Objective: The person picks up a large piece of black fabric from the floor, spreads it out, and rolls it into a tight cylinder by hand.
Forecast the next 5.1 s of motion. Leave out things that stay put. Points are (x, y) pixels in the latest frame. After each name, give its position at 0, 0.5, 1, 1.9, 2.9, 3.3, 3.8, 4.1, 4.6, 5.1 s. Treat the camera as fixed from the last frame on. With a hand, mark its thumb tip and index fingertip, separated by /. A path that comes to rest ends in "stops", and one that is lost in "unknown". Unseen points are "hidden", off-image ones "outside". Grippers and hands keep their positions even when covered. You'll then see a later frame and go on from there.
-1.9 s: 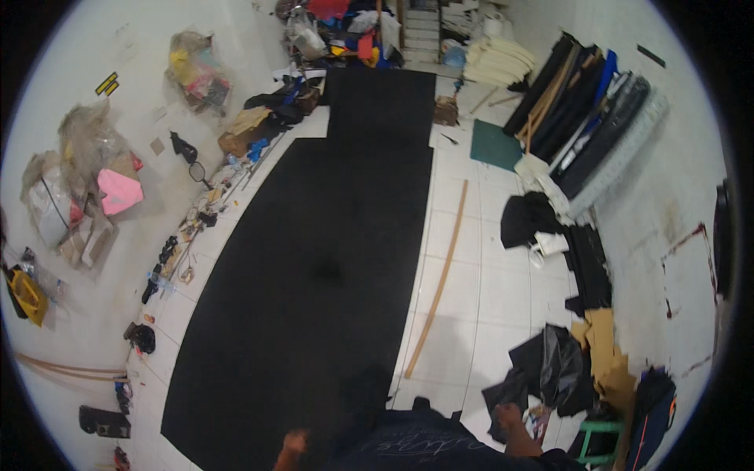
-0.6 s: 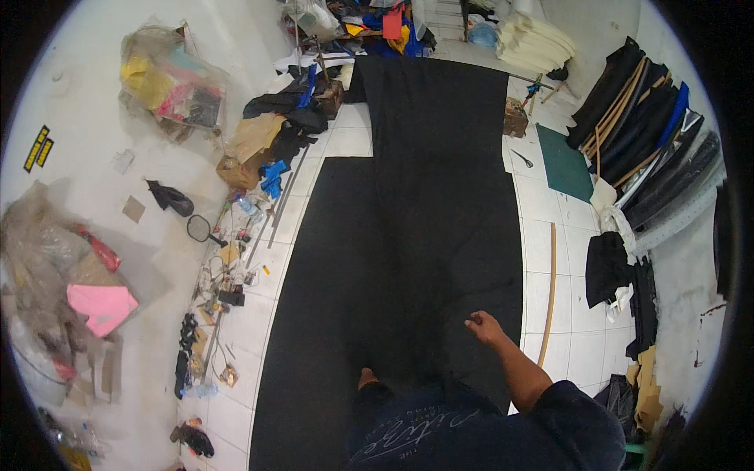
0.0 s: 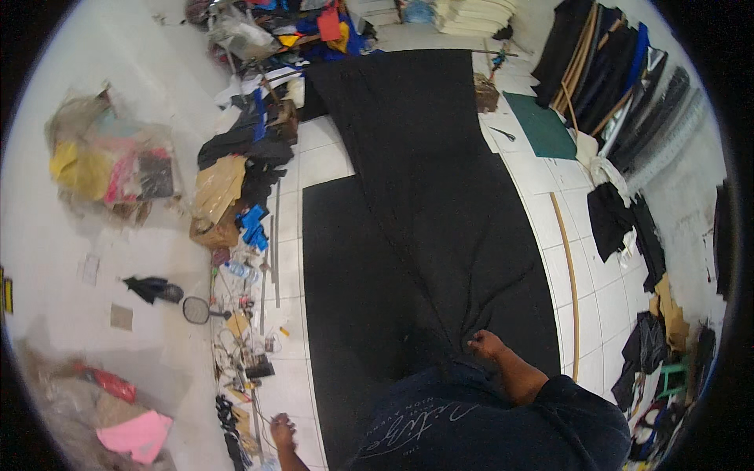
large black fabric on a roll: (424, 171) (424, 171) (424, 171) (424, 171) (424, 171) (424, 171) (363, 64) (357, 65) stops
left hand: (284, 414)/(284, 413) (311, 371)/(314, 373) (270, 318)/(276, 321) (272, 159)/(272, 163) (290, 90)/(289, 92) (317, 69)/(314, 67) (324, 71)/(323, 75) (323, 70)/(321, 72) (314, 69)/(310, 74) (307, 82)/(309, 86)
right hand: (469, 344)/(474, 341) (443, 252)/(450, 250) (401, 229)/(410, 230) (381, 176)/(390, 184) (380, 89)/(391, 91) (390, 58)/(397, 54) (391, 62)/(392, 61) (396, 61)/(397, 62) (392, 50)/(396, 52) (391, 43)/(396, 42)

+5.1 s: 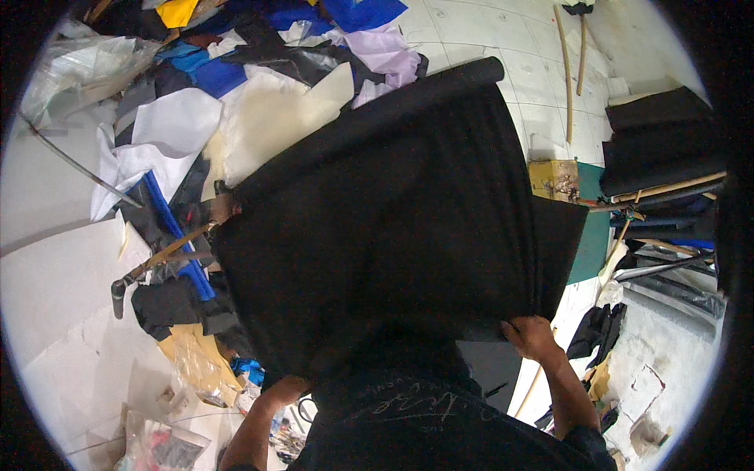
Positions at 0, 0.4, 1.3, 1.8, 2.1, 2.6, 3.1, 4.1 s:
large black fabric on a roll: (383, 235) (408, 213) (443, 188) (367, 152) (389, 164) (403, 165) (355, 154) (506, 142)
left hand: (305, 389)/(310, 387) (280, 281)/(263, 259) (425, 197)/(413, 174) (391, 39)/(369, 27) (404, 139)/(394, 118) (395, 146)/(423, 144) (255, 123)/(274, 75) (334, 203)/(303, 195)
right hand: (507, 324)/(517, 333) (492, 312)/(504, 315) (483, 243)/(523, 215) (391, 269)/(393, 258) (476, 233)/(450, 247) (520, 183)/(537, 165) (438, 251)/(434, 229) unknown

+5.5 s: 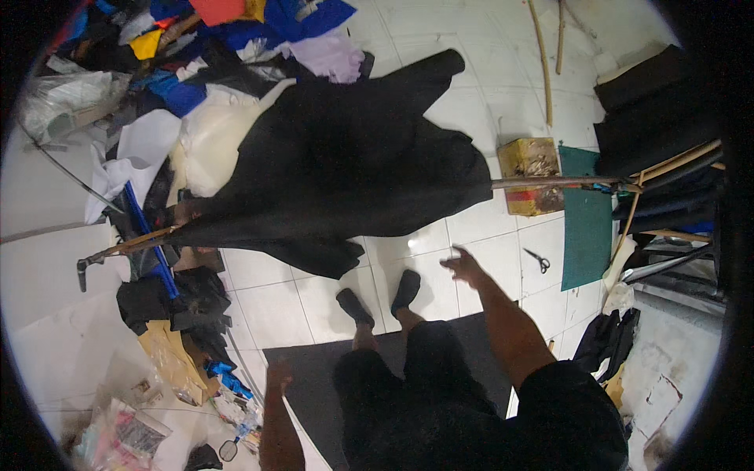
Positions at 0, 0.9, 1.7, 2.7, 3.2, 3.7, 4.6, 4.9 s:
large black fabric on a roll: (342, 171) (344, 193) (311, 211) (327, 168) (330, 166) (346, 152) (364, 163) (364, 163)
left hand: (289, 367)/(286, 357) (217, 227)/(214, 220) (125, 237)/(134, 228) (211, 241)/(205, 234) (139, 171)/(147, 168) (189, 235)/(180, 227) (384, 421)/(384, 418) (393, 423)/(392, 421)
right hand: (444, 262)/(452, 246) (407, 262)/(413, 256) (549, 174)/(535, 161) (401, 211)/(398, 213) (364, 218)/(365, 219) (407, 128)/(417, 116) (452, 415)/(454, 411) (437, 410)/(435, 408)

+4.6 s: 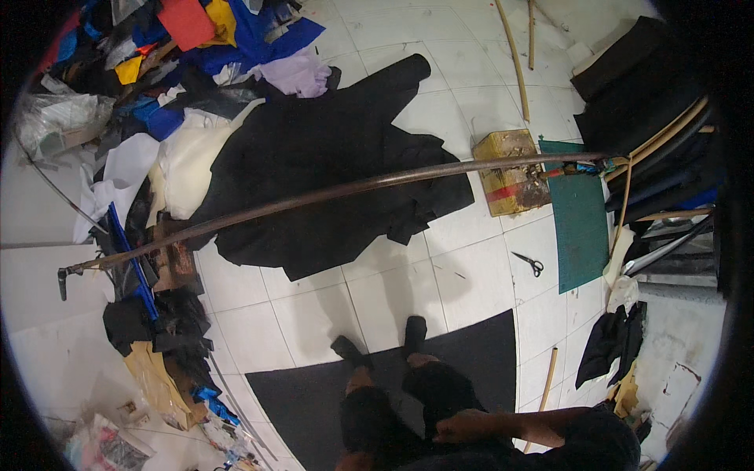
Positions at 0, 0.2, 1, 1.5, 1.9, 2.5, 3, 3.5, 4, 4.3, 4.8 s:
large black fabric on a roll: (330, 171) (330, 171) (333, 236) (355, 271) (378, 300) (334, 397) (320, 403) (364, 368) (359, 395) (356, 376) (334, 357)
left hand: (367, 447)/(367, 444) (378, 450)/(377, 447) (352, 381)/(346, 375) (339, 323)/(336, 323) (271, 406)/(273, 392) (214, 462)/(213, 456) (198, 446)/(195, 443) (139, 462)/(137, 458) (251, 460)/(245, 459) (300, 463)/(296, 460) (316, 462)/(317, 459)
right hand: (437, 441)/(441, 435) (423, 435)/(422, 433) (378, 328)/(379, 324) (429, 432)/(429, 426) (461, 428)/(463, 426) (546, 395)/(555, 396) (581, 373)/(586, 365) (671, 380)/(681, 362) (534, 411)/(537, 405) (482, 423)/(486, 414) (468, 449)/(476, 441)

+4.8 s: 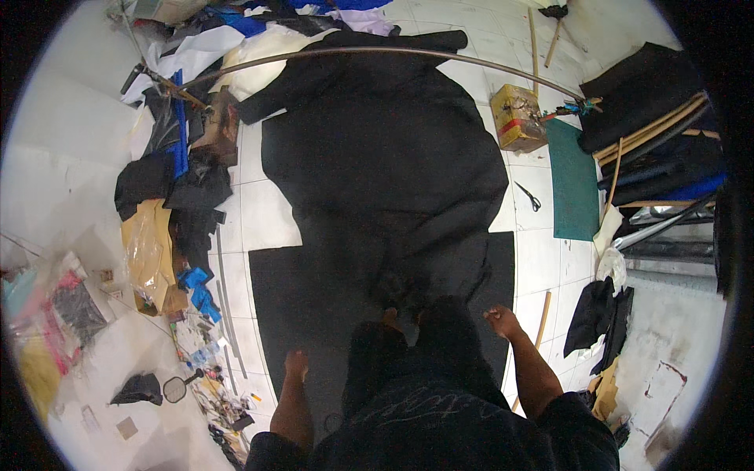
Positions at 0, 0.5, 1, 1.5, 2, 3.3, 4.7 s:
large black fabric on a roll: (377, 171) (377, 171) (391, 206) (374, 209) (378, 188) (378, 188) (369, 124)
left hand: (303, 353)/(304, 352) (329, 301)/(327, 301) (333, 276)/(320, 279) (261, 325)/(256, 327) (320, 341)/(317, 341) (370, 264)/(362, 265) (318, 175)/(311, 173)
right hand: (486, 315)/(492, 311) (420, 347)/(426, 330) (423, 330)/(425, 321) (429, 338)/(429, 332) (426, 340)/(433, 335) (464, 231)/(464, 241) (438, 167)/(442, 162)

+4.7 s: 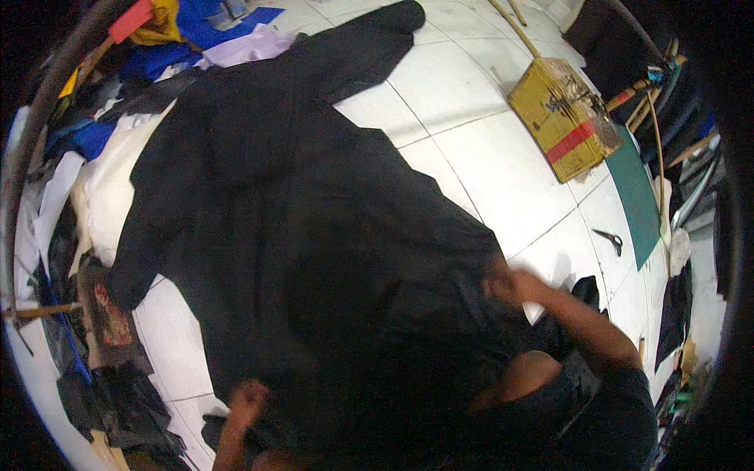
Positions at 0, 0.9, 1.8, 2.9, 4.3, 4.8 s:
large black fabric on a roll: (306, 247) (327, 258) (311, 285) (345, 269) (380, 291) (344, 330)
left hand: (262, 385)/(250, 376) (245, 412)/(240, 409) outside (192, 319)/(193, 319) (242, 290)/(235, 283) (303, 464)/(299, 459)
right hand: (487, 286)/(487, 266) (539, 292)/(546, 276) (518, 253)/(519, 234) (487, 186)/(495, 188) (439, 205)/(438, 194) (527, 372)/(531, 353)

